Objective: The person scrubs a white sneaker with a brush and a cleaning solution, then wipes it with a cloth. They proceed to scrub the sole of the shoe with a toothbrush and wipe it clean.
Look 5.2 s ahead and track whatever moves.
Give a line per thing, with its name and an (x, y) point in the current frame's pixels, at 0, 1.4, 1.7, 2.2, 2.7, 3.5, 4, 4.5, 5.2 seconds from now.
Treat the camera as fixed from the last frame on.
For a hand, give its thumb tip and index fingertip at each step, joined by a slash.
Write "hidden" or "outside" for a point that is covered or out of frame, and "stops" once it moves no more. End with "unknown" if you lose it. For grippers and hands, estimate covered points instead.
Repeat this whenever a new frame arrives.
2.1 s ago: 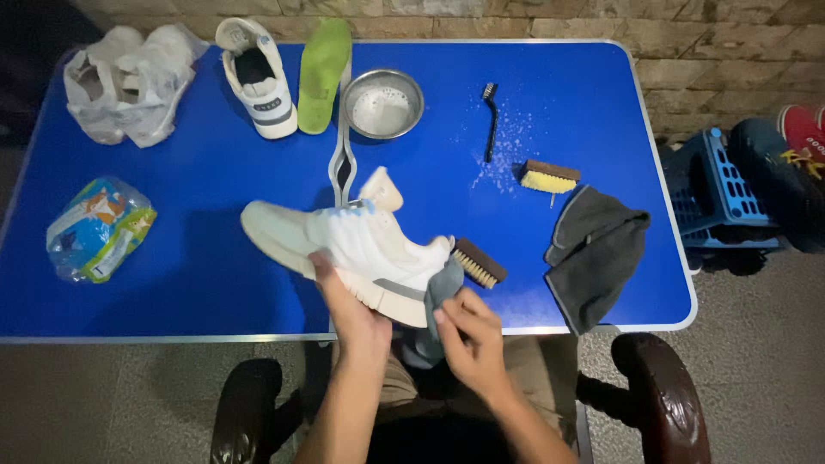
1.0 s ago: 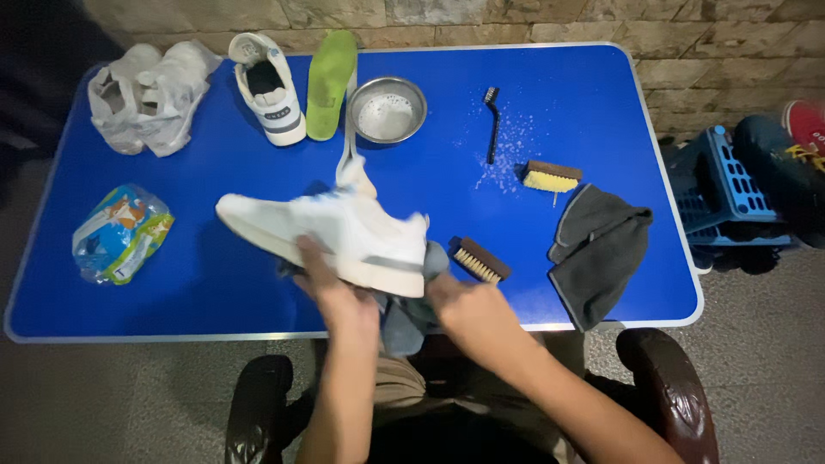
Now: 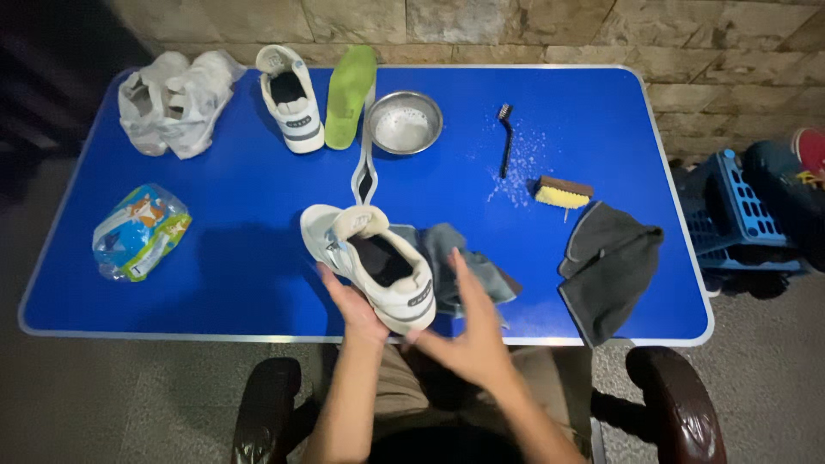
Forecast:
white sneaker with blue laces: (371, 264) (440, 264) (457, 273) (436, 294) (394, 291) (425, 308) (410, 354) (410, 255) (428, 264)
left hand: (322, 267)/(364, 236) (343, 217)/(393, 199) (324, 193)/(305, 167) (356, 321)/(343, 267) (301, 296)/(361, 253) (285, 303)/(321, 281) (269, 281)/(316, 261) (401, 307)/(363, 264) (412, 295)/(392, 266)
right hand: (409, 333)/(453, 253) (471, 337)/(522, 280) (502, 341)/(544, 289) (506, 346)/(524, 287) (486, 399)/(509, 315) (495, 301)/(543, 237) (478, 283)/(475, 224) (464, 215)/(486, 195) (517, 318)/(515, 279)

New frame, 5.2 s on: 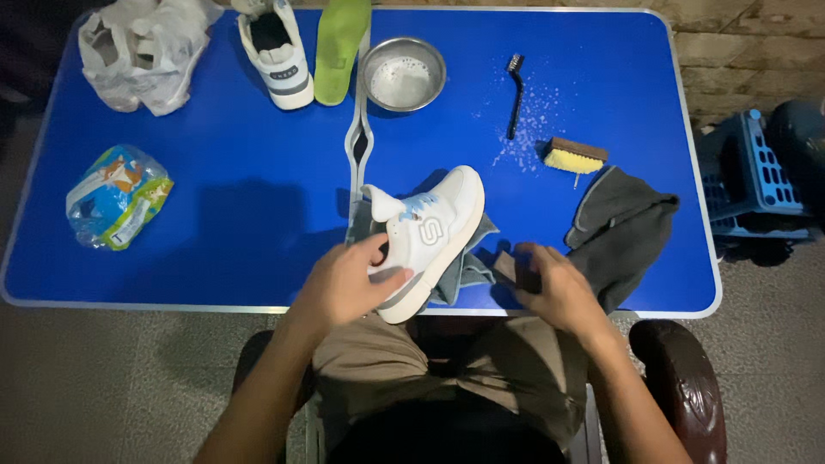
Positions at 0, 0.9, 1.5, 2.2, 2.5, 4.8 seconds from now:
white sneaker with blue laces: (425, 241) (423, 239) (418, 216) (412, 218) (415, 224) (411, 240)
wooden brush with cream bristles: (516, 269) (475, 139) (353, 49) (374, 58) (368, 23) hidden
left hand: (409, 276)/(387, 242) (401, 234)/(396, 253) (407, 244)/(407, 231) (396, 230)/(404, 216) (395, 232)/(400, 231) (385, 224)/(369, 253)
right hand: (518, 294)/(517, 253) (474, 185)/(496, 118) (362, 91)/(377, 37) (391, 101)/(384, 45) (387, 74)/(373, 6) unknown

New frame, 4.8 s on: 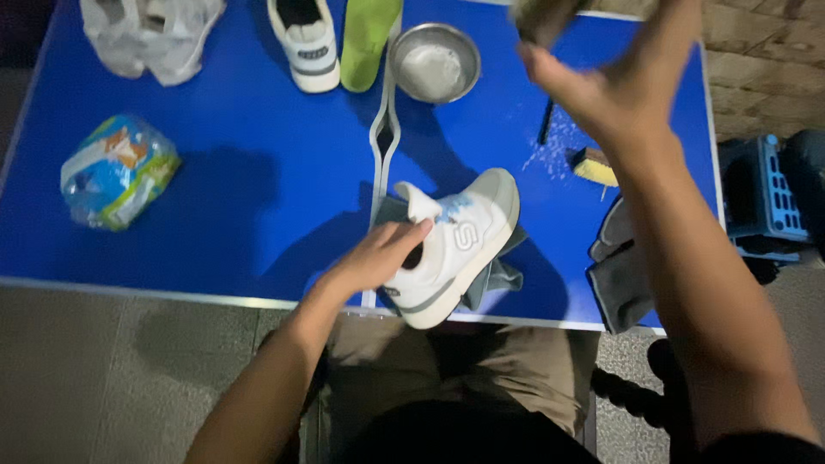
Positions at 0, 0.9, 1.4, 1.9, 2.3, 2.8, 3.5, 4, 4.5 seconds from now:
white sneaker with blue laces: (455, 245) (474, 257) (465, 268) (464, 258) (487, 249) (483, 241) (466, 256) (476, 248) (486, 252)
wooden brush with cream bristles: hidden (497, 281) (495, 293) (508, 256) (475, 312) (483, 302) (507, 253) (506, 241) (503, 252)
left hand: (429, 226)/(408, 256) (455, 256)/(468, 236) (448, 281)/(465, 259) (454, 259)/(474, 243) (466, 253)/(459, 279) (451, 240)/(459, 249) (445, 254)/(461, 251) (453, 254)/(468, 262) (474, 262)/(503, 240)

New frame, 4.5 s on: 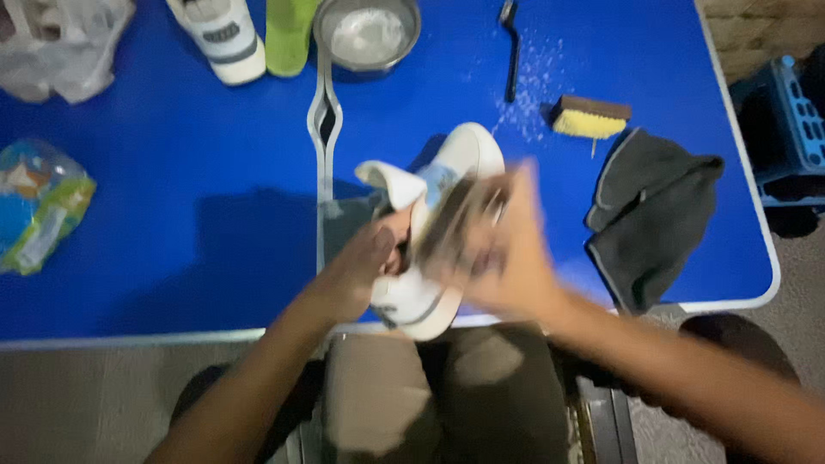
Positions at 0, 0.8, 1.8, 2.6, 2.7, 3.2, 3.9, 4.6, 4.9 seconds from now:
white sneaker with blue laces: (425, 226) (438, 220) (427, 218) (439, 216) (421, 241) (419, 231) (433, 212) (422, 225) (432, 212)
wooden brush with cream bristles: (458, 226) (433, 305) (431, 269) (430, 285) (463, 202) (459, 206) (424, 295) (444, 232) (422, 277)
left hand: (393, 237)/(457, 210) (382, 242)/(448, 230) (358, 237)/(432, 216) (380, 239)/(448, 214) (388, 236)/(455, 212) (371, 229)/(448, 203) (370, 229)/(443, 203) (374, 230)/(447, 210) (390, 217)/(448, 203)
right hand: (427, 273)/(485, 262) (432, 342)/(451, 319) (431, 308)/(464, 270) (425, 324)/(458, 274) (440, 286)/(474, 243) (441, 282)/(467, 261) (425, 359)/(460, 312) (420, 282)/(461, 249) (416, 301)/(461, 262)

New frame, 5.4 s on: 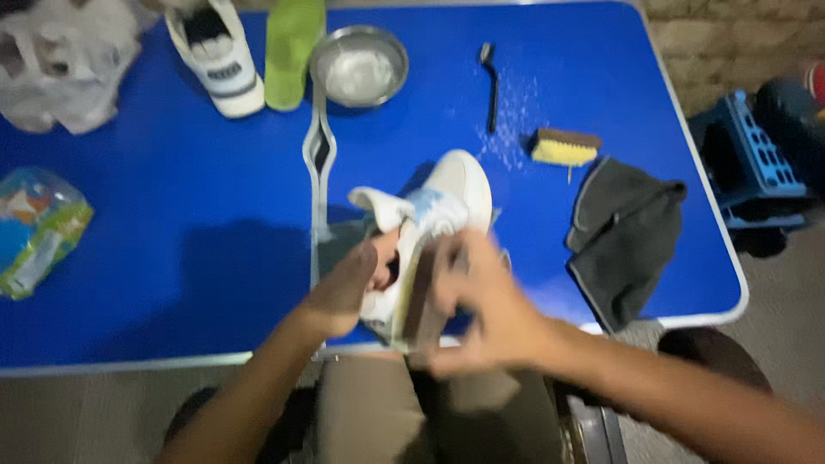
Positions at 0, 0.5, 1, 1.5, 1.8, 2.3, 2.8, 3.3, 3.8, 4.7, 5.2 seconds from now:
white sneaker with blue laces: (425, 232) (415, 240) (415, 252) (413, 245) (416, 247) (433, 232) (436, 229) (423, 234) (416, 226) (423, 224) (427, 228)
wooden brush with cream bristles: (423, 294) (439, 252) (455, 223) (446, 247) (459, 211) (440, 276) (435, 292) (422, 324) (430, 284) (434, 284) (431, 300)
left hand: (374, 250)/(434, 239) (356, 240)/(426, 233) (356, 243)/(402, 267) (368, 240)/(399, 263) (366, 250)/(409, 265) (362, 256)/(423, 275) (396, 267)/(434, 254) (375, 257)/(415, 221) (364, 255)/(392, 215) (397, 236)/(407, 220) (408, 237)/(416, 231)
right hand: (420, 323)/(461, 284) (426, 302)/(473, 269) (431, 303)/(468, 262) (433, 318)/(472, 278) (432, 290)/(474, 258) (423, 323)/(474, 289) (417, 331)/(460, 302) (425, 358)/(456, 318) (425, 330)/(470, 289) (419, 322)/(476, 287) (417, 331)/(461, 282)

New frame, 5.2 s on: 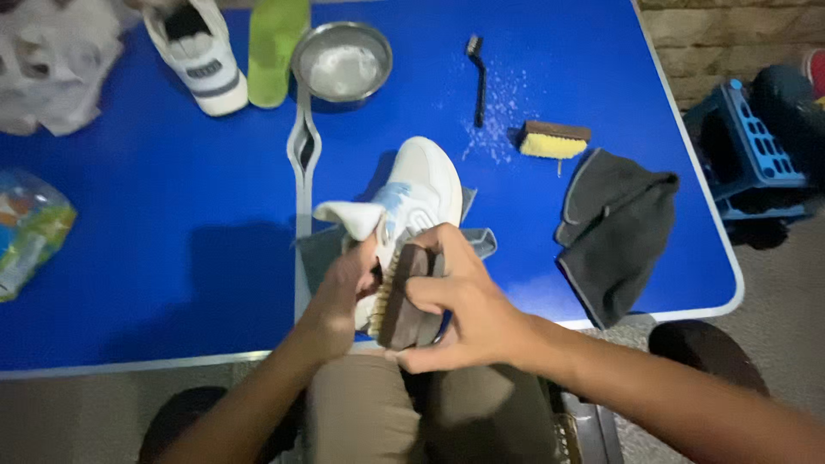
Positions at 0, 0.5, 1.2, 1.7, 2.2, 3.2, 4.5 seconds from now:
white sneaker with blue laces: (406, 222) (382, 233) (355, 216) (342, 215) (341, 238) (387, 264) (402, 243)
wooden brush with cream bristles: (406, 296) (404, 293) (561, 120) (560, 123) (577, 118) (421, 241) (440, 198)
left hand: (385, 231)/(396, 225) (358, 227)/(358, 234) (186, 187)/(341, 174) (153, 202)/(309, 174) (139, 204)/(268, 177) (349, 295)/(414, 270) (397, 313)/(422, 261)
right hand: (391, 329)/(438, 277) (405, 307)/(437, 258) (565, 115)/(591, 126) (563, 121)/(600, 128) (570, 115)/(616, 121) (395, 310)/(435, 285) (417, 246)/(466, 221)

